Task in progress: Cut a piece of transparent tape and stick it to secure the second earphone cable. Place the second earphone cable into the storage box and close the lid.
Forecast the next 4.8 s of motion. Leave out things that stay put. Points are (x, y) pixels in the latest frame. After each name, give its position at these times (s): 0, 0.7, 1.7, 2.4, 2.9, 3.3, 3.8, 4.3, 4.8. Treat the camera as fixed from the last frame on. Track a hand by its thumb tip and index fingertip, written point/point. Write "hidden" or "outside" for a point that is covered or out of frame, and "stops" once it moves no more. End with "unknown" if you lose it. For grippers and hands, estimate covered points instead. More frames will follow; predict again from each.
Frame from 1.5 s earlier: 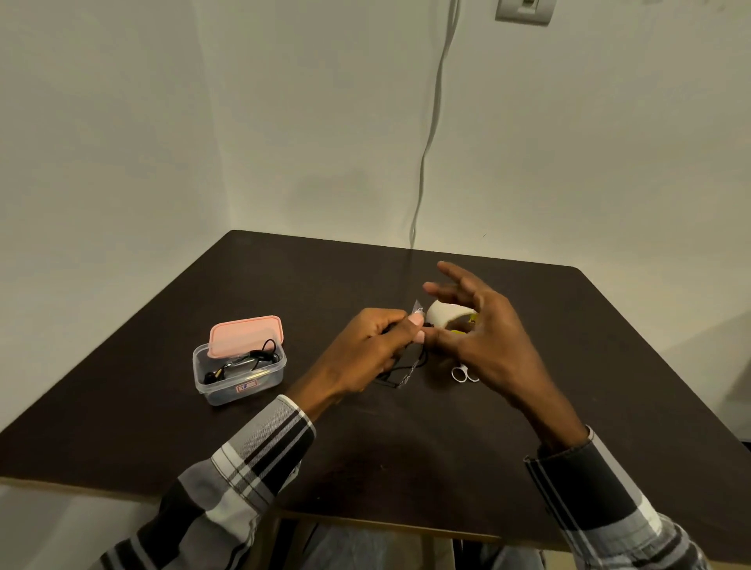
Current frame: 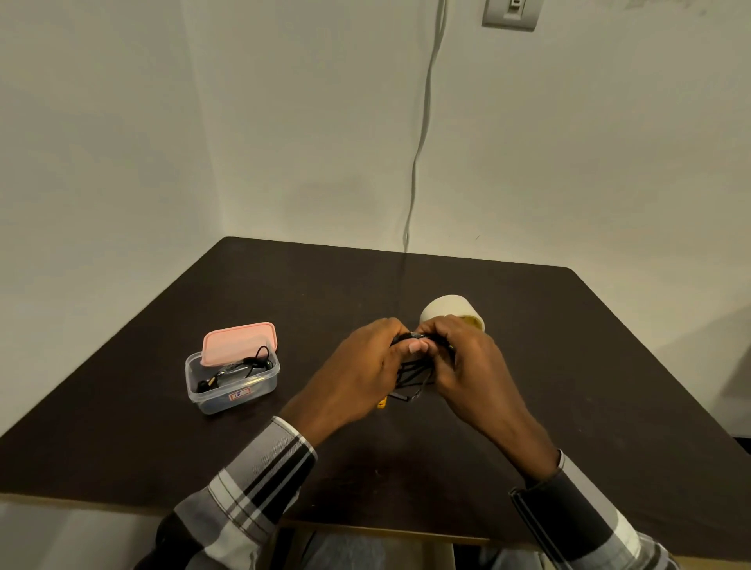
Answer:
coiled black earphone cable with yellow tie: (413, 365) (416, 373) (401, 349) (296, 337) (232, 344) (244, 359) (257, 356) (248, 360) (248, 362)
left hand: (421, 338)/(406, 353) (416, 334)/(412, 354) (394, 309)/(405, 329) (279, 313)/(285, 317) (205, 323)/(212, 325) (230, 350)/(222, 353) (238, 364)/(243, 321) (230, 346)/(213, 345) (213, 340)/(214, 336)
right hand: (424, 341)/(416, 339) (415, 357)/(415, 339) (422, 338)/(416, 309) (324, 315)/(320, 304) (255, 322)/(250, 313) (257, 344)/(252, 336) (271, 356)/(262, 340) (269, 353)/(265, 354) (283, 311)/(279, 312)

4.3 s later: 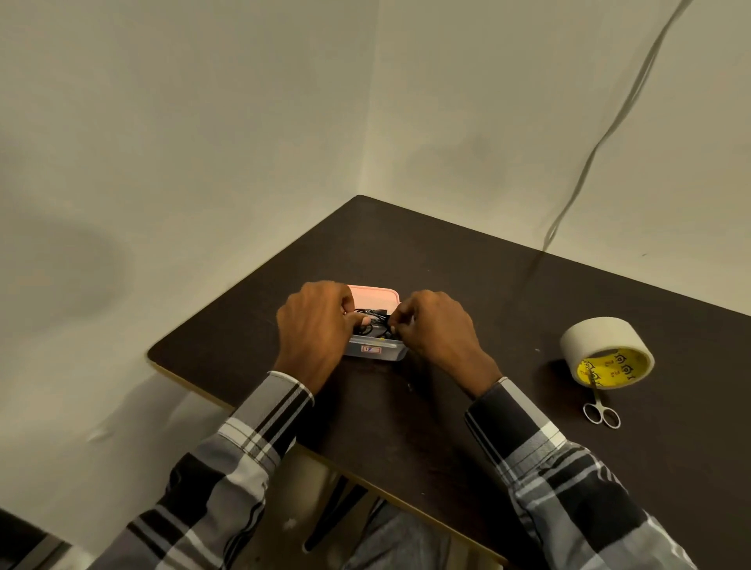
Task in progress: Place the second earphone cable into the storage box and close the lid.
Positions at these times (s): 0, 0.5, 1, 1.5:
left hand: (364, 306)/(348, 300) (350, 296)/(351, 291) (338, 284)/(342, 281) (336, 285)/(328, 270)
right hand: (393, 322)/(388, 322) (417, 285)/(413, 285) (407, 293)/(402, 298) (416, 298)/(418, 287)

